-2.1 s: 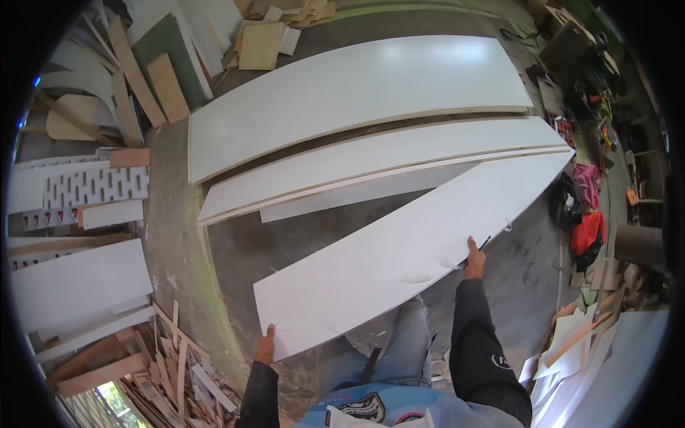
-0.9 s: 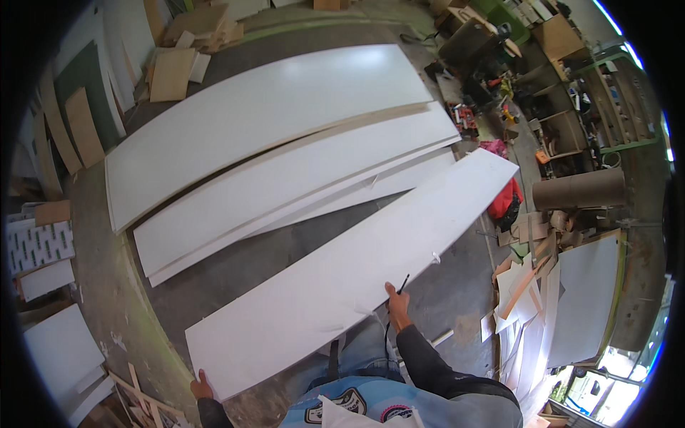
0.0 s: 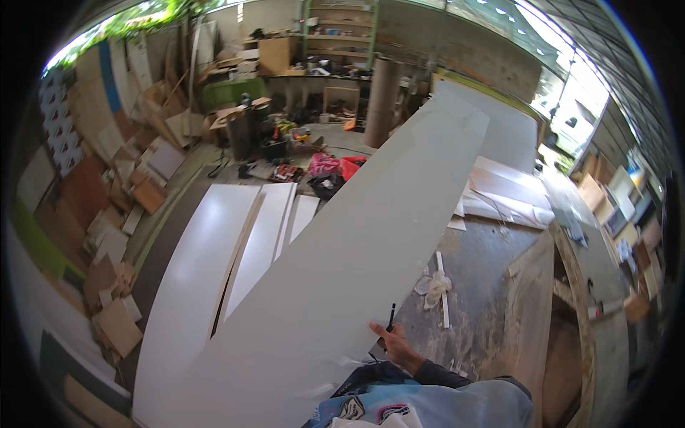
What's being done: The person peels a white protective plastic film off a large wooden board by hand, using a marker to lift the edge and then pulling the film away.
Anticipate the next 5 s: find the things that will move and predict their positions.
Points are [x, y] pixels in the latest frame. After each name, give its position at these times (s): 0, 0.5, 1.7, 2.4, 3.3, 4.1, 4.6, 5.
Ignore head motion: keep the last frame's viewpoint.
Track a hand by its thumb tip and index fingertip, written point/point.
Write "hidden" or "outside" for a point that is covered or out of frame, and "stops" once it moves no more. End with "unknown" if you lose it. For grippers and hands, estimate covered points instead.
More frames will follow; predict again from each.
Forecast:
long white laminated board: [348, 257] [469, 319] [517, 415] outside outside outside stops
black marker: [391, 319] [462, 413] outside outside outside hidden hidden hidden
left hand: outside [208, 407]/[211, 406] [452, 360]/[443, 365] [533, 426]/[534, 407] [536, 403]/[533, 405] outside [557, 420]/[551, 422] outside
right hand: [372, 323]/[378, 334] [445, 410]/[441, 412] outside outside outside unknown

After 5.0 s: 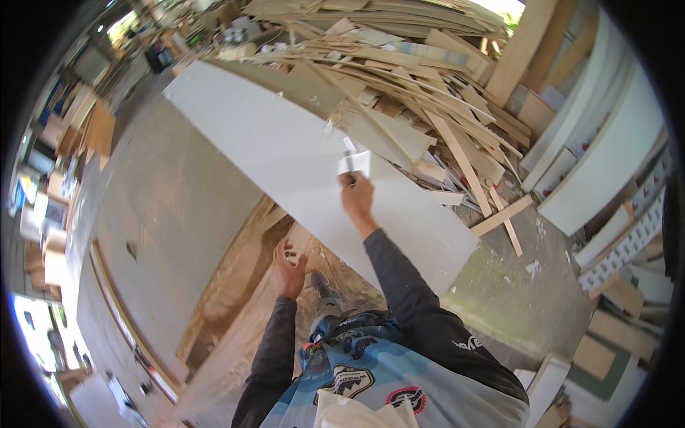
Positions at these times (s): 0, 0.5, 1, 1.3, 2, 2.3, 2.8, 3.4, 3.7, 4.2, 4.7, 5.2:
long white laminated board: [294, 166] [294, 166] [294, 166] [294, 166] [277, 168] [276, 175] [275, 177] [289, 180] stops
black marker: [350, 171] [330, 204] [384, 213] [377, 213] [395, 274] [392, 292] [385, 290] [344, 177] [398, 218] [398, 245] [388, 126] [428, 186]
torn scrap of white film: [354, 163] [319, 195] [360, 220] [352, 231] [354, 97] hidden hidden hidden hidden hidden hidden hidden
small shred of white film: [327, 127] [327, 127] [327, 127] [327, 127] [327, 127] [327, 127] [327, 127] [327, 127] [327, 127] [327, 127] [327, 127] [328, 148]
left hand: [307, 255]/[290, 240] [309, 203]/[315, 198] [343, 196]/[357, 196] [353, 200]/[361, 207] [276, 111]/[273, 107] [259, 103]/[257, 99] [270, 100]/[270, 99] [326, 194]/[330, 193] [314, 135]/[319, 139] [299, 119]/[301, 117] [357, 202]/[358, 198] [329, 148]/[326, 136]
right hand: [342, 175]/[345, 178] [314, 203]/[318, 200] [366, 210]/[368, 207] [364, 207]/[364, 205] [386, 268]/[386, 272] [383, 285]/[384, 290] [380, 282]/[380, 288] [332, 178]/[340, 165] [386, 216]/[383, 212] [388, 241]/[386, 247] [383, 134]/[390, 129] [415, 182]/[423, 181]

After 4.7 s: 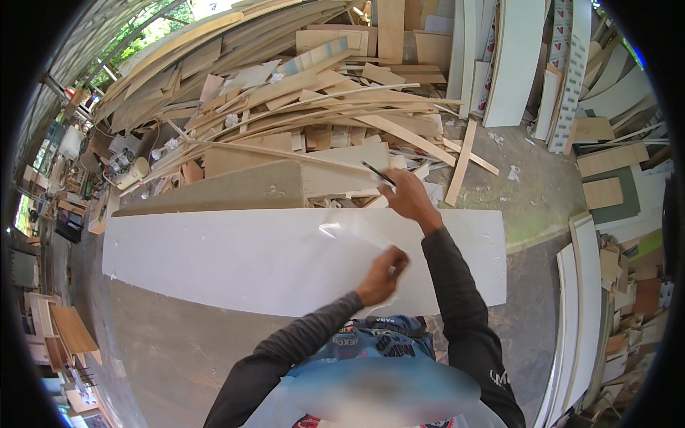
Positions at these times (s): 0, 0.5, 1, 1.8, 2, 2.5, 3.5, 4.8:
black marker: [379, 174] [450, 206] [428, 265] [569, 275] [590, 291] [518, 290] [488, 234] [497, 329]
long strip of white film: hidden hidden [398, 250] [563, 259] [597, 256] [513, 276] [306, 157] hidden
left hand: [406, 265]/[404, 261] [322, 226]/[310, 216] [418, 263]/[415, 262] [433, 253]/[430, 244] [447, 238]/[445, 228] [491, 275]/[507, 287] [356, 220]/[351, 213] [470, 240]/[471, 235]
right hand: [381, 187]/[381, 175] [438, 211]/[440, 204] [413, 275]/[423, 255] [564, 268]/[565, 259] [585, 284]/[587, 276] [510, 296]/[509, 286] [486, 244]/[490, 244] [490, 328]/[488, 328]

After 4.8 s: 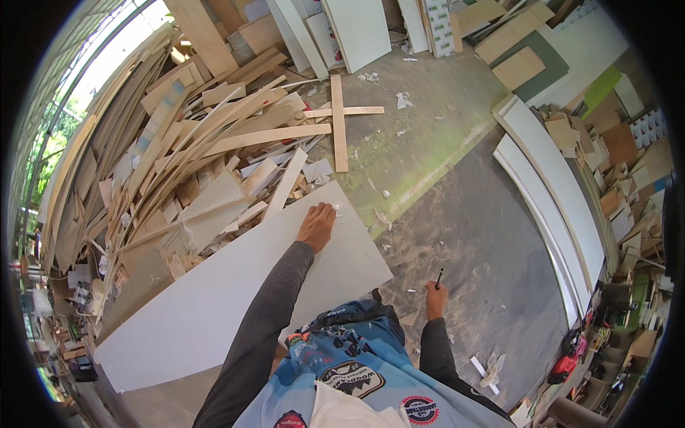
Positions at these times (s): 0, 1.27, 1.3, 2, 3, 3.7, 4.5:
black marker: [439, 279] [416, 268] [417, 267] [419, 280] [417, 286] [403, 237] [347, 218]
thin translucent film scrap: [335, 210] [222, 210] [225, 206] hidden hidden hidden hidden
short strip of white film: hidden hidden hidden [283, 202] [259, 202] hidden hidden
left hand: [333, 220]/[332, 215] [228, 216]/[217, 208] [224, 218]/[213, 211] [291, 211]/[295, 210] [239, 201]/[236, 202] [253, 224]/[253, 222] [323, 263]/[318, 247]
right hand: [429, 282]/[428, 282] [413, 276]/[412, 277] [411, 273]/[410, 275] [413, 286]/[412, 287] [410, 292]/[412, 292] [396, 240]/[397, 236] [357, 225]/[350, 216]

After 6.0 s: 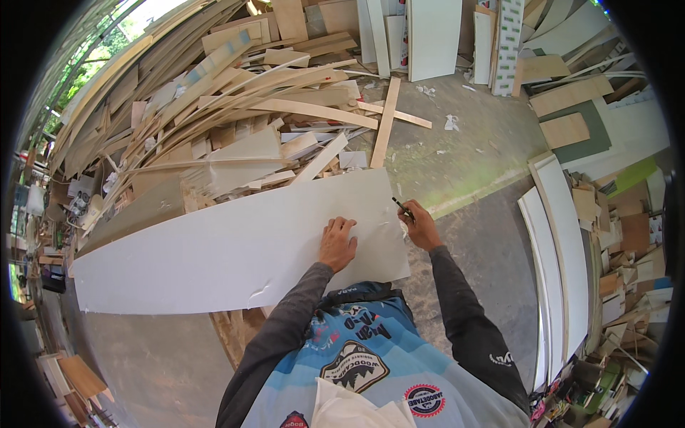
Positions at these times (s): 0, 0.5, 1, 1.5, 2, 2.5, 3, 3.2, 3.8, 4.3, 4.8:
black marker: [404, 209] [429, 249] [430, 259] [396, 237] [408, 283] [425, 279] [393, 266] [392, 265] [391, 265] [374, 240] [395, 223]
large sheet of white protective film: hidden hidden [383, 230] [386, 246] [396, 282] [386, 278] [326, 236] [328, 237] [333, 240] [361, 248] [302, 260]
left hand: [355, 240]/[354, 225] [383, 212]/[380, 208] [379, 235]/[377, 233] [381, 258]/[378, 255] [384, 282]/[397, 268] [377, 288]/[380, 284] [331, 252]/[325, 255] [333, 254]/[327, 257] [339, 257]/[337, 253] [357, 270]/[356, 265] [291, 263]/[294, 260]
right hand: [402, 216]/[403, 215] [423, 252]/[425, 251] [422, 261]/[424, 259] [399, 245]/[396, 235] [402, 287]/[406, 282] [416, 286]/[419, 278] [393, 277]/[398, 268] [393, 277]/[397, 270] [393, 272]/[397, 271] [366, 250]/[364, 256] [386, 232]/[387, 231]

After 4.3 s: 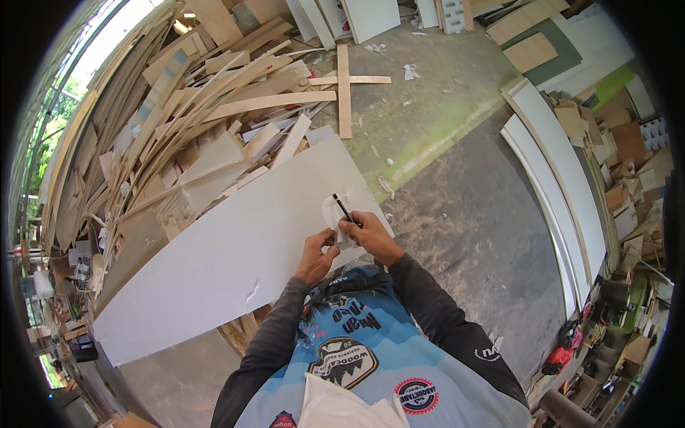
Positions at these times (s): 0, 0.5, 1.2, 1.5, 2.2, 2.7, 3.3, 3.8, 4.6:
black marker: [346, 211] [367, 187] [347, 185] [348, 185] [351, 183] [288, 268] [359, 188] [332, 248] [324, 230]
large sheet of white protective film: [336, 223] [283, 252] [189, 288] [180, 292] [194, 252] [271, 252] [251, 265] [267, 259] [218, 280]
left hand: [339, 246]/[338, 241] [273, 257]/[276, 253] [166, 287]/[170, 283] [158, 290]/[162, 286] [189, 254]/[191, 251] [289, 265]/[294, 255] [248, 284]/[245, 281] [274, 276]/[274, 264] [194, 293]/[192, 282]
right hand: [341, 223]/[341, 229] [360, 199]/[361, 197] [351, 192]/[354, 188] [353, 193]/[356, 190] [352, 192]/[359, 190] [282, 277]/[285, 270] [364, 194]/[366, 190] [335, 257]/[339, 252] [318, 242]/[322, 239]

